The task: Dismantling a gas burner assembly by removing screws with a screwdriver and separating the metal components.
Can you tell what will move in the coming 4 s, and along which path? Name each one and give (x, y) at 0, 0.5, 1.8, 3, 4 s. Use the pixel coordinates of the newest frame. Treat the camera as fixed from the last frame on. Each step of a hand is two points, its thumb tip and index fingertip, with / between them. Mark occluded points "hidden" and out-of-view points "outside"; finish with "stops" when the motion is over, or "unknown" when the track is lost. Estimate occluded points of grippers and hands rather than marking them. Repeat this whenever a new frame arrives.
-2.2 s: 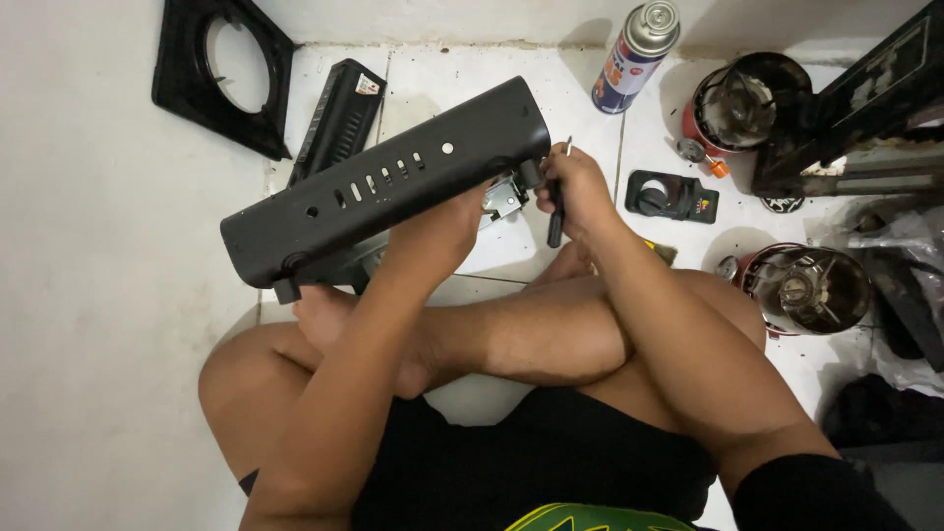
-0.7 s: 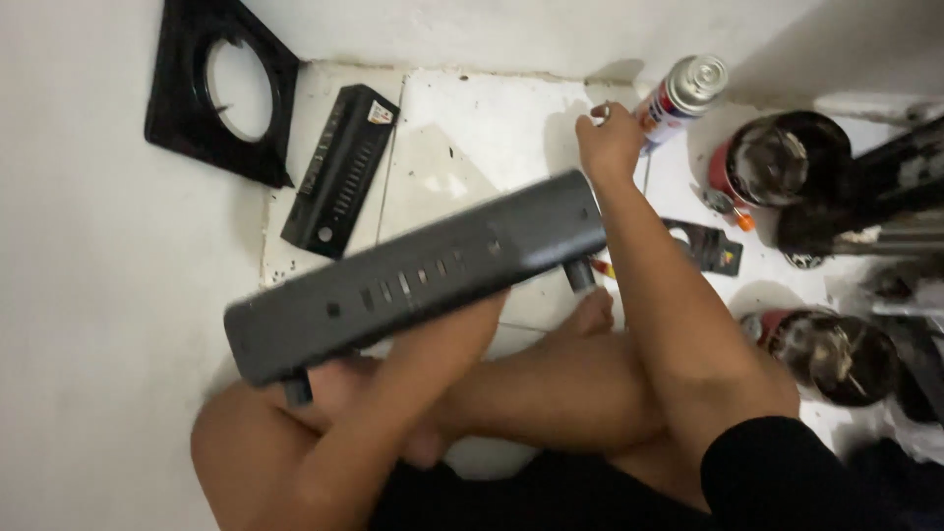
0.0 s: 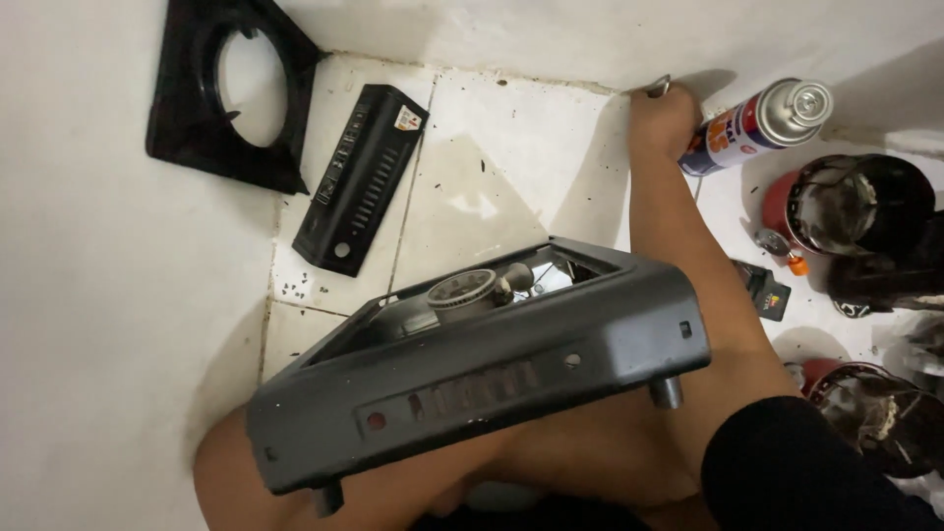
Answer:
black gas stove body with metal burner assembly: (479, 369) (486, 346) (488, 237) (488, 237) (475, 275)
black-handled screwdriver: (659, 90) (649, 106) outside outside (727, 438)
left hand: (540, 285)/(537, 245) (550, 380)/(545, 327) (394, 495)/(414, 483) (296, 300)/(293, 296) (632, 357)/(699, 272)
right hand: (645, 94)/(650, 102) (639, 105)/(633, 114) outside outside (734, 478)/(736, 418)

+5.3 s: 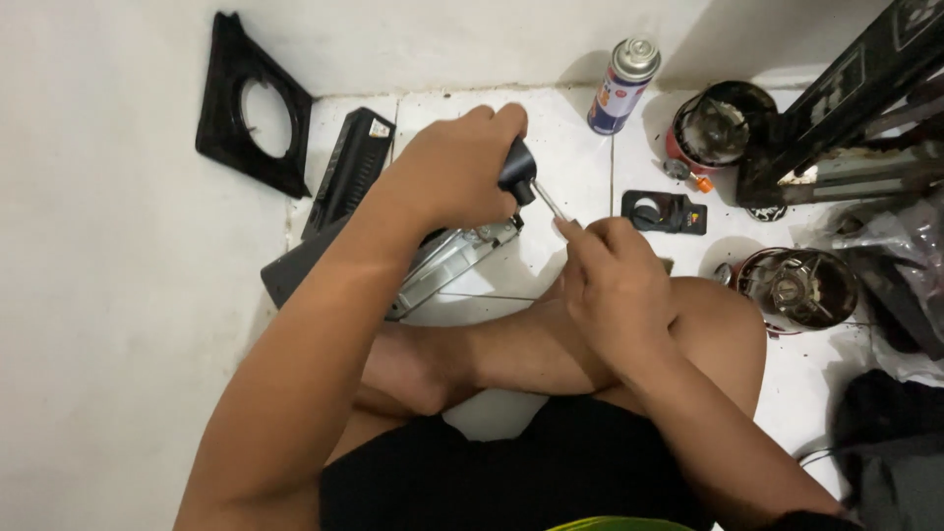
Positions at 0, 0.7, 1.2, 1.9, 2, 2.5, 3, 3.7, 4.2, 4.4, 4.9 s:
black gas stove body with metal burner assembly: (428, 236) (439, 239) (441, 238) (434, 240) (438, 239) (436, 239) (437, 241) (444, 239) (393, 235) (394, 234) (388, 184)
black-handled screwdriver: (565, 221) (581, 223) (583, 233) (573, 229) (574, 227) (580, 219) (577, 225) (573, 230) (578, 244) (579, 252) (606, 188)
left hand: (497, 199)/(514, 135) (502, 195)/(516, 138) (502, 194)/(511, 134) (499, 200)/(501, 132) (498, 202)/(500, 134) (500, 197)/(499, 133) (498, 198)/(501, 130) (497, 201)/(503, 127) (508, 209)/(509, 143) (506, 211)/(509, 146) (499, 249)/(483, 230)
right hand: (570, 247)/(560, 222) (575, 237)/(578, 204) (595, 258)/(597, 212) (570, 262)/(587, 221) (584, 248)/(581, 237) (582, 244)/(588, 218) (573, 241)/(582, 209) (579, 230)/(563, 210) (576, 260)/(567, 230) (592, 264)/(572, 231) (590, 205)/(601, 178)

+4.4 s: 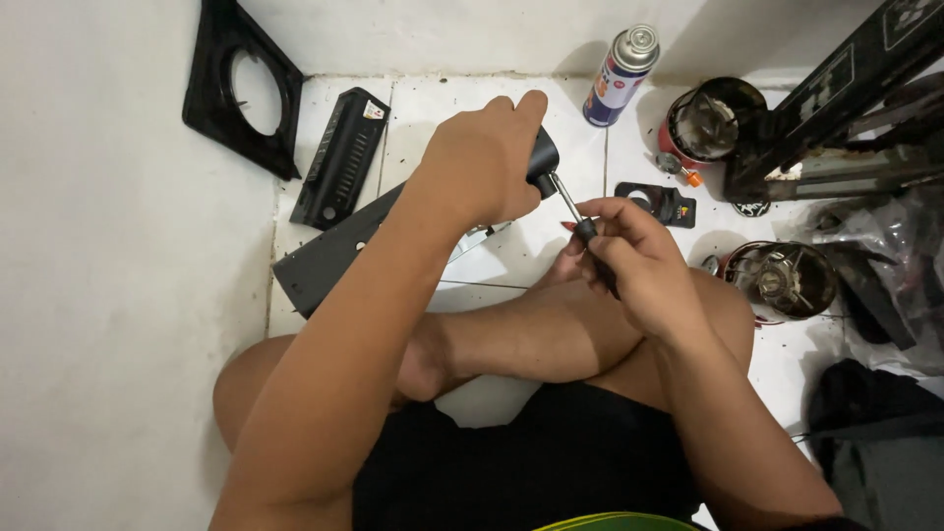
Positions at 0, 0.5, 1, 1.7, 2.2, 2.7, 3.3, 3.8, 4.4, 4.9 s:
black gas stove body with metal burner assembly: (391, 214) (393, 163) (374, 154) (394, 167) (454, 146) (486, 137) (497, 127) (487, 143) (473, 145) (470, 143)
black-handled screwdriver: (587, 232) (617, 168) (503, 138) (516, 155) (549, 161) (581, 166) (586, 163) (579, 161) (573, 157) (565, 157)
long plain black side panel: hidden (308, 233) (308, 233) (308, 233) (308, 233) (320, 217) (285, 211) (304, 117) (291, 113) (279, 163)
left hand: (516, 189)/(522, 123) (508, 225)/(493, 206) (466, 121)/(441, 94) (494, 208)/(482, 153) (285, 261)/(281, 243) (325, 230)/(318, 216) (275, 219)/(267, 208) (289, 116)/(291, 120) (285, 116)/(278, 92) (315, 297)/(305, 285)
right hand: (599, 244)/(580, 211) (601, 185)/(612, 159) (478, 155)/(487, 124) (499, 174)/(508, 121) (545, 156)/(546, 96) (584, 152)/(582, 86) (595, 148)/(588, 92) (581, 151)/(574, 91) (573, 144)/(563, 88) (565, 146)/(554, 85)

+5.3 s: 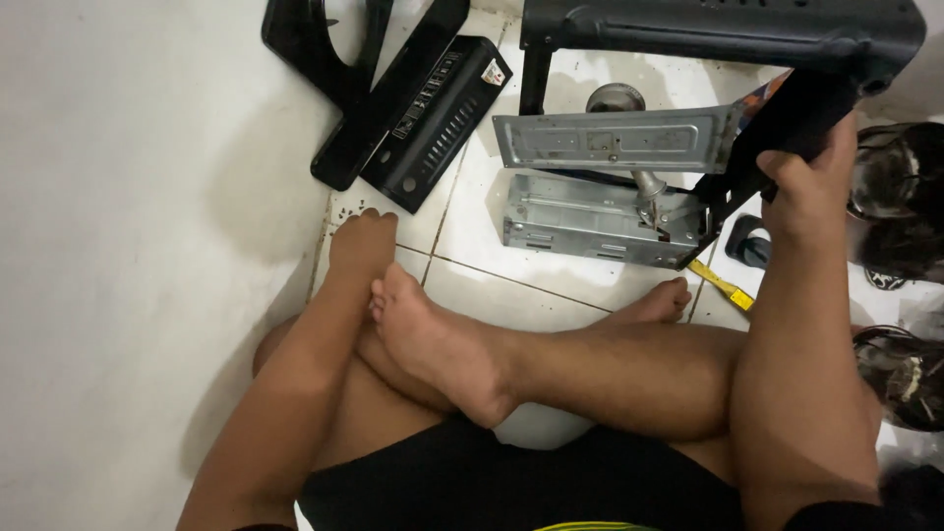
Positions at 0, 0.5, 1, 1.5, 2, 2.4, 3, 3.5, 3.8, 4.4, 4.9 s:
black gas stove body with metal burner assembly: (649, 130) (653, 134) (613, 144) (600, 131) (609, 129) (599, 132) (631, 133) (627, 131) (610, 141) (628, 128) (616, 129)
black-handled screwdriver: (770, 187) (775, 167) (781, 144) (779, 138) (777, 136) (774, 119) (784, 141) (778, 150) (771, 158) (765, 137) (770, 127)
left hand: (383, 237)/(385, 231) (408, 264)/(415, 249) (461, 205)/(461, 192) (777, 146)/(782, 121) (783, 167)/(786, 153) (879, 218)/(925, 156) (627, 186)/(625, 118) (642, 230)/(659, 217) (625, 225)/(640, 208) (710, 201)/(724, 167) (649, 241)/(655, 227)
right hand: (774, 167)/(799, 83) (766, 178)/(796, 97) (735, 178)/(764, 93) (731, 173)/(773, 96) (726, 160)/(764, 93) (744, 143)/(758, 91) (741, 173)/(777, 89) (735, 181)/(772, 96) (725, 195)/(753, 102) (716, 180)/(753, 101) (718, 162)/(752, 96)

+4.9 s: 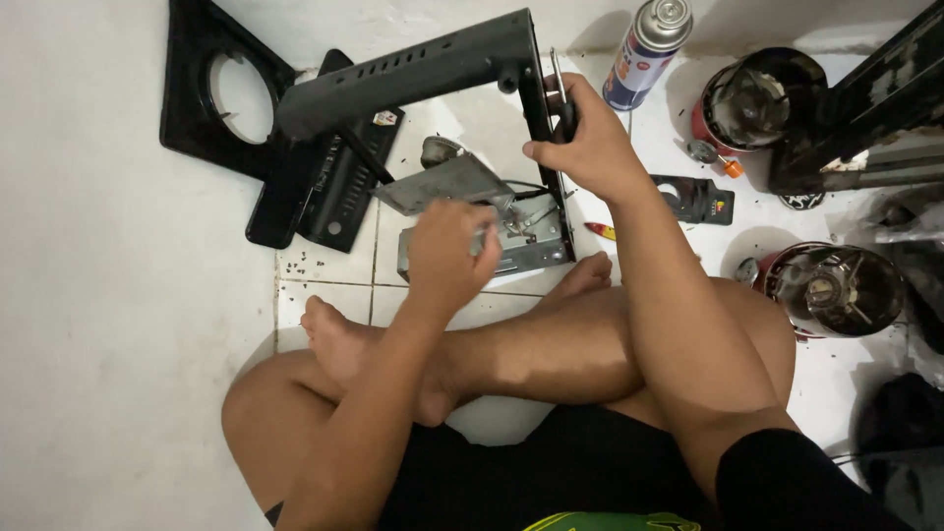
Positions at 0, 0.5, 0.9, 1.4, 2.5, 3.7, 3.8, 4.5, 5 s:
black gas stove body with metal burner assembly: (443, 148) (447, 157) (443, 174) (464, 175) stops
black-handled screwdriver: (566, 112) (559, 99) (534, 118) (562, 127) (599, 213) (579, 212) (577, 216) (567, 218) (576, 212)
left hand: (493, 233)/(492, 220) (507, 256)/(523, 216) (505, 289)/(519, 228) (519, 291)/(533, 223) (510, 277)/(509, 218) stops
right hand: (535, 152)/(544, 91) (529, 123)/(534, 87) (513, 129)/(515, 113) (543, 120)/(550, 125) (590, 211)/(604, 196) (564, 213)/(577, 182) (573, 210)/(570, 179) (541, 225)/(551, 191) (569, 207)/(576, 176)

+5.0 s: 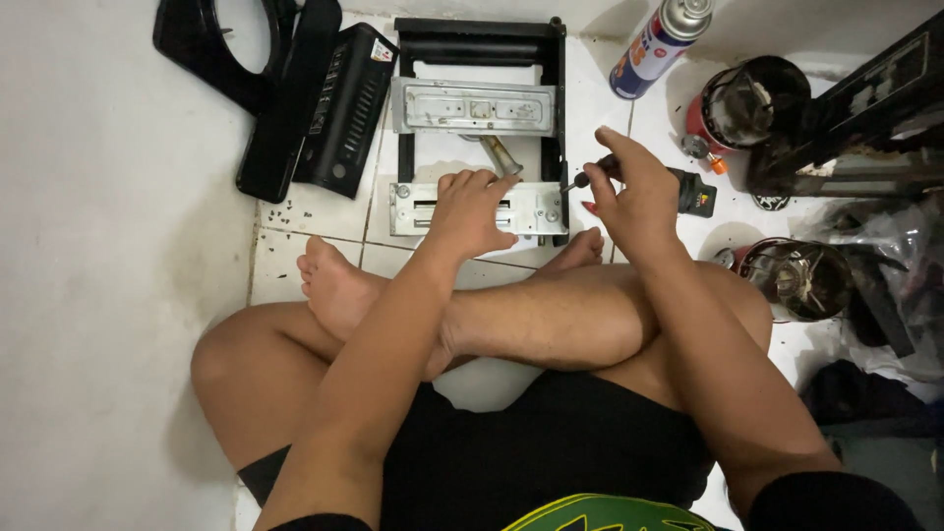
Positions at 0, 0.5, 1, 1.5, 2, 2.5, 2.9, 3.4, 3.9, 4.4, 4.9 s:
black-handled screwdriver: (594, 173) (592, 177) (586, 171) (593, 173) (591, 170) (590, 170) (595, 173) (618, 158) (634, 151) (643, 151) (642, 153)
left hand: (512, 239)/(512, 182) (512, 240)/(512, 182) (511, 240)/(512, 182) (511, 241)/(512, 182) (511, 241)/(512, 182) (510, 241)/(512, 182) (510, 241)/(512, 181) (525, 239)/(519, 181) (567, 194)/(563, 189) (513, 176)/(499, 179) (276, 246)/(281, 234)
right hand: (588, 167)/(600, 136) (575, 167)/(591, 142) (588, 167)/(586, 137) (581, 175)/(579, 148) (573, 171)/(576, 143) (588, 176)/(580, 137) (591, 176)/(599, 123) (636, 163)/(645, 125) (654, 150)/(671, 107) (665, 147)/(684, 104) (666, 145)/(681, 106)

